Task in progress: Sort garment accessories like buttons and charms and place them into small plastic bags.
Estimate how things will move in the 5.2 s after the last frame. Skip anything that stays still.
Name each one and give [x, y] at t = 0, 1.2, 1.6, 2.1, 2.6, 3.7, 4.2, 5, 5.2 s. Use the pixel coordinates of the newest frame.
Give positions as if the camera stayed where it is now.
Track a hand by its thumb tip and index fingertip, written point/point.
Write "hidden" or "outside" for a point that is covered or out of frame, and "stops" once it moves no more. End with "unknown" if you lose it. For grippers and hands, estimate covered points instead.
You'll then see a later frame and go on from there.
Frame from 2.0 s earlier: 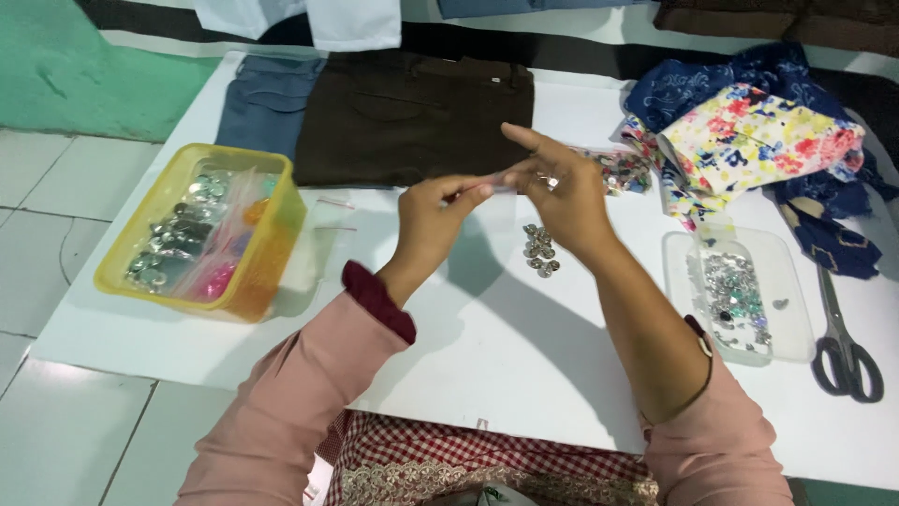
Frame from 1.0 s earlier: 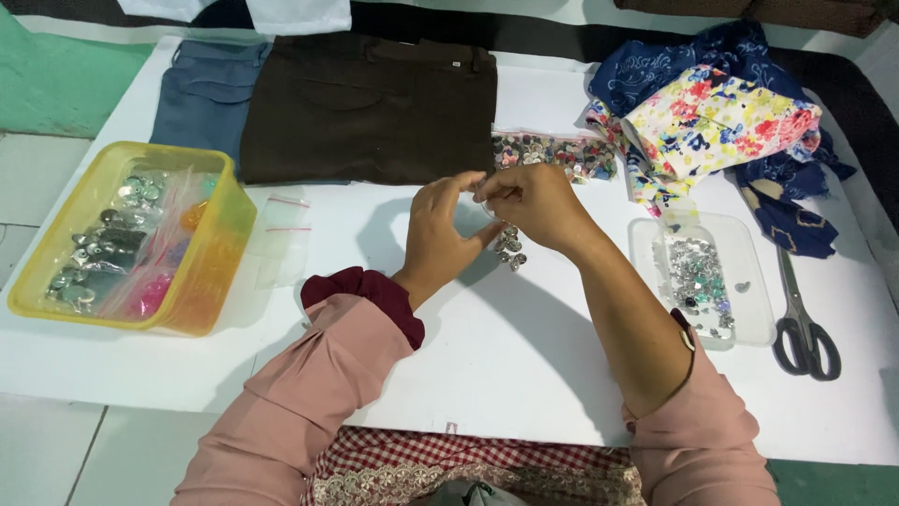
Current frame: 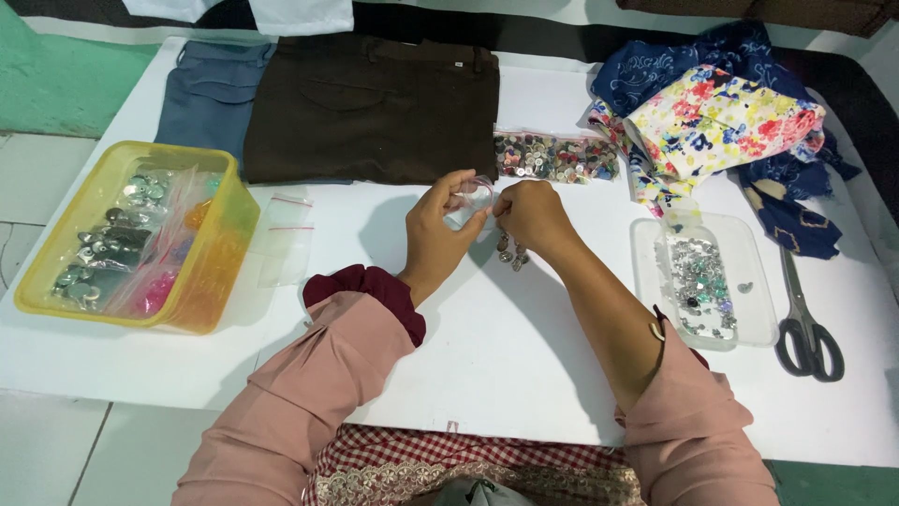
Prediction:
bunch of silver metal buttons: [511, 252] [511, 252] [511, 252] [511, 252] [511, 252] [504, 237] [504, 175] hidden hidden
right hand: [505, 220]/[497, 217] [491, 179]/[489, 170] [535, 240]/[507, 222] [526, 235]/[516, 226] [480, 182]/[485, 169] [508, 248]/[496, 228] [499, 182]/[502, 164] [504, 263]/[491, 246] [498, 263]/[490, 244]

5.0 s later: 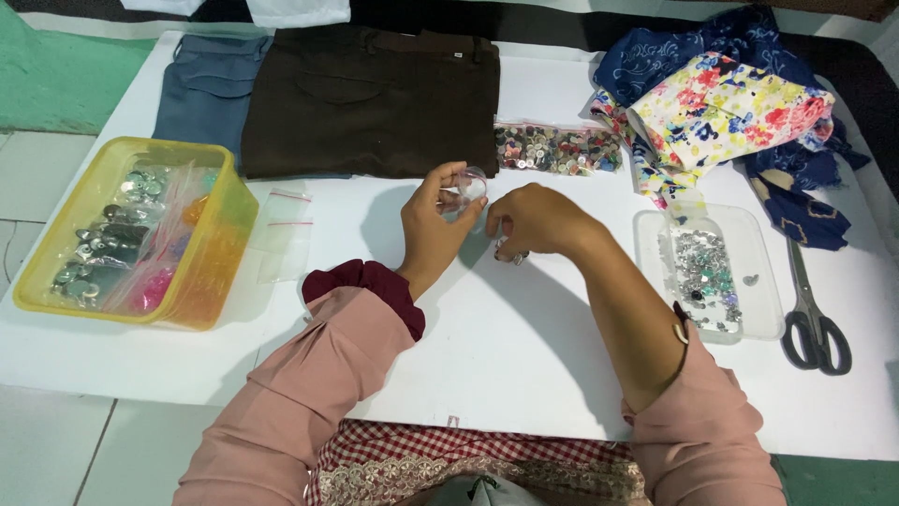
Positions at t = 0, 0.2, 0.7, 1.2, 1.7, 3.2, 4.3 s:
silver metal button: [499, 252] [494, 249] [505, 223] [478, 180] hidden hidden hidden
silver metal button: [524, 252] [524, 252] [524, 252] [524, 252] [524, 252] [496, 189] hidden
silver metal button: [517, 259] [517, 259] [517, 259] [517, 259] [517, 259] [517, 259] [519, 212]
left hand: [482, 201]/[463, 168] [483, 201]/[467, 167] [483, 209]/[468, 173] [495, 208]/[474, 171] [488, 215]/[482, 176] [502, 218]/[484, 178] [490, 206]/[468, 174]
right hand: [505, 255]/[492, 238] [500, 255]/[491, 236] [511, 225]/[505, 221] [486, 185]/[482, 172] [533, 257]/[513, 238] [502, 196]/[498, 183] [523, 215]/[515, 211]

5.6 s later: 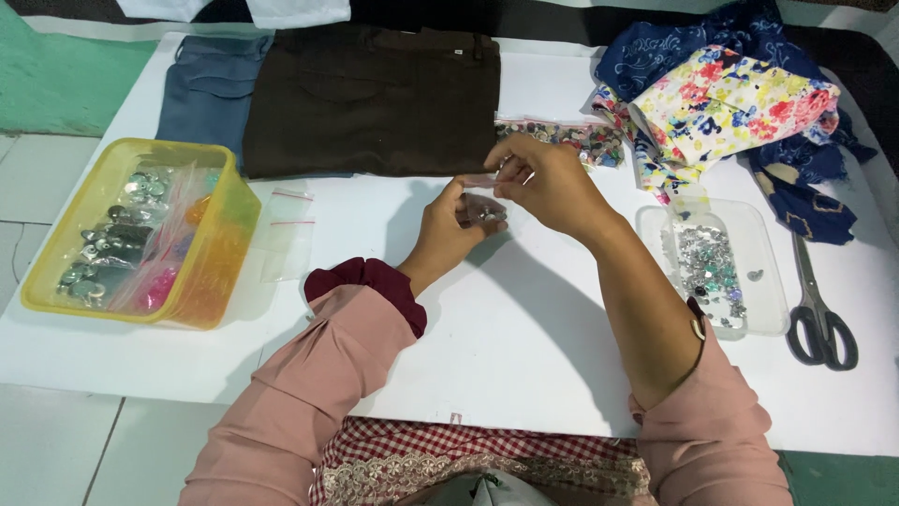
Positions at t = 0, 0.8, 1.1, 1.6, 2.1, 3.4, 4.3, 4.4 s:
small clear zip bag: [479, 204] [437, 229] [394, 270] [281, 230] [122, 225] hidden hidden hidden
left hand: [506, 225]/[493, 187] [449, 215]/[446, 214] [388, 246]/[387, 244] [295, 267]/[221, 208] [124, 230]/[104, 213] [208, 189]/[191, 205] [666, 284]/[672, 280] [673, 276]/[681, 273]
right hand: [501, 191]/[490, 165] [450, 207]/[437, 180] [397, 249]/[383, 213] [277, 235]/[271, 218] [138, 203]/[114, 197] [385, 228]/[371, 215] [715, 274]/[701, 259] [718, 275]/[702, 259]

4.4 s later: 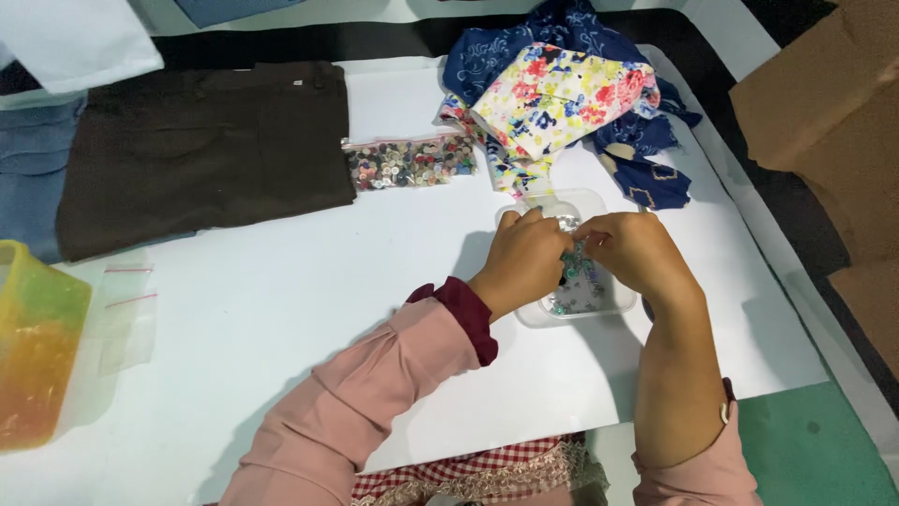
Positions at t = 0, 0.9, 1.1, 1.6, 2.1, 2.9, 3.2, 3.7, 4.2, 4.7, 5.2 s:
left hand: [557, 260]/[565, 256] [559, 252]/[559, 264] [562, 251]/[562, 263] [565, 268]/[569, 268] [568, 250]/[572, 251] [552, 230]/[561, 228] [549, 242]/[558, 236] [539, 233]/[541, 236] [546, 236]/[549, 248] [553, 243]/[558, 247] [557, 247]/[563, 252]
right hand: [594, 251]/[580, 238] [603, 257]/[595, 251] [598, 255]/[593, 250] [606, 256]/[597, 254] [593, 250]/[589, 244] [598, 231]/[590, 225] [602, 239]/[593, 234] [590, 226]/[578, 222] [585, 235]/[574, 228] [593, 256]/[583, 244] [589, 251]/[585, 242]

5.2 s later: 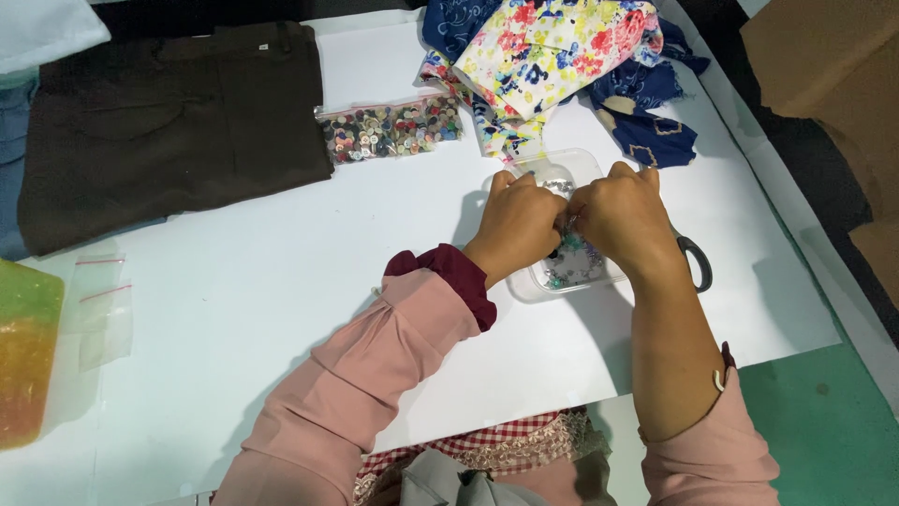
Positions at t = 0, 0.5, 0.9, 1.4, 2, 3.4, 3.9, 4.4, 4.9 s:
turquoise button: hidden hidden [574, 202] [416, 234] [362, 250] [383, 236] stops
turquoise button: hidden hidden hidden [496, 189] [379, 236] [395, 224] stops
left hand: [547, 222]/[554, 227] [556, 216]/[563, 219] [563, 208]/[567, 203] [422, 237]/[423, 225] [374, 247]/[375, 234] [553, 226]/[553, 233] [561, 223]/[565, 226] [558, 226]/[559, 234] [575, 226]/[582, 219]
right hand: [582, 225]/[577, 216] [597, 188]/[592, 181] [591, 183]/[586, 166] [508, 189]/[501, 181] [395, 233]/[387, 228] [591, 242]/[585, 230] [589, 240]/[585, 226] [592, 230]/[592, 219] [592, 225]/[590, 213]

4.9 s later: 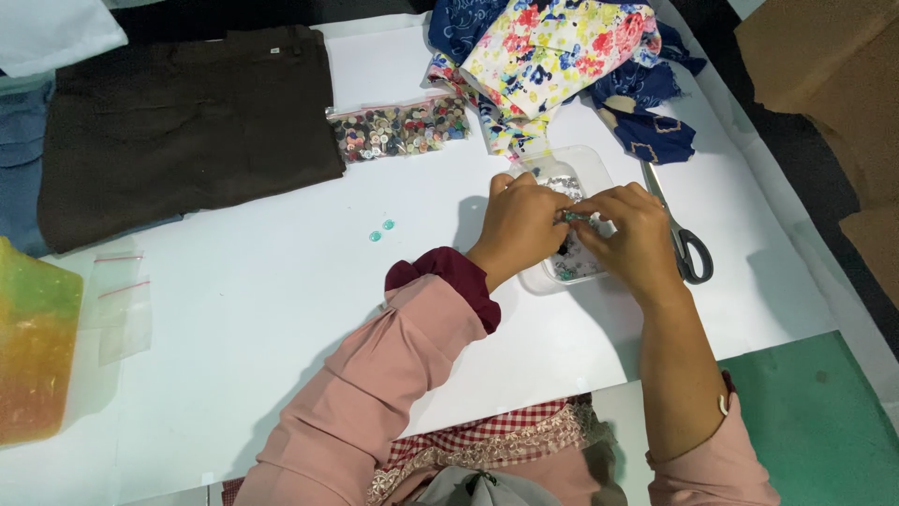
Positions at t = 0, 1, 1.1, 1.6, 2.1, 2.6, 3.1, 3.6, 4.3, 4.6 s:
turquoise button: [565, 215] [381, 241] [381, 240] [379, 236] [378, 232] [378, 232] [378, 232] [378, 232] hidden hidden
turquoise button: [576, 216] [391, 225] [387, 226] [390, 224] stops
turquoise button: hidden hidden hidden hidden [551, 221] [534, 214] [517, 207] [498, 199] [395, 245] [392, 242]
turquoise button: hidden hidden hidden hidden hidden hidden hidden [593, 177] [411, 236] [404, 234]
left hand: [561, 222]/[568, 214] [376, 251]/[376, 242] [373, 247]/[375, 238] [392, 248]/[393, 234] [542, 214]/[544, 210] [550, 210]/[551, 218] [558, 194]/[561, 203] [494, 205]/[493, 194] [391, 254]/[389, 246] [390, 249]/[389, 241]
right hand: [577, 220]/[574, 208] [403, 235]/[391, 217] [400, 238]/[388, 217] [451, 219]/[442, 197] [572, 258]/[569, 249] [560, 263]/[566, 251] [584, 253]/[581, 236] [603, 184]/[597, 172] [420, 243]/[415, 234] [412, 237]/[406, 229]

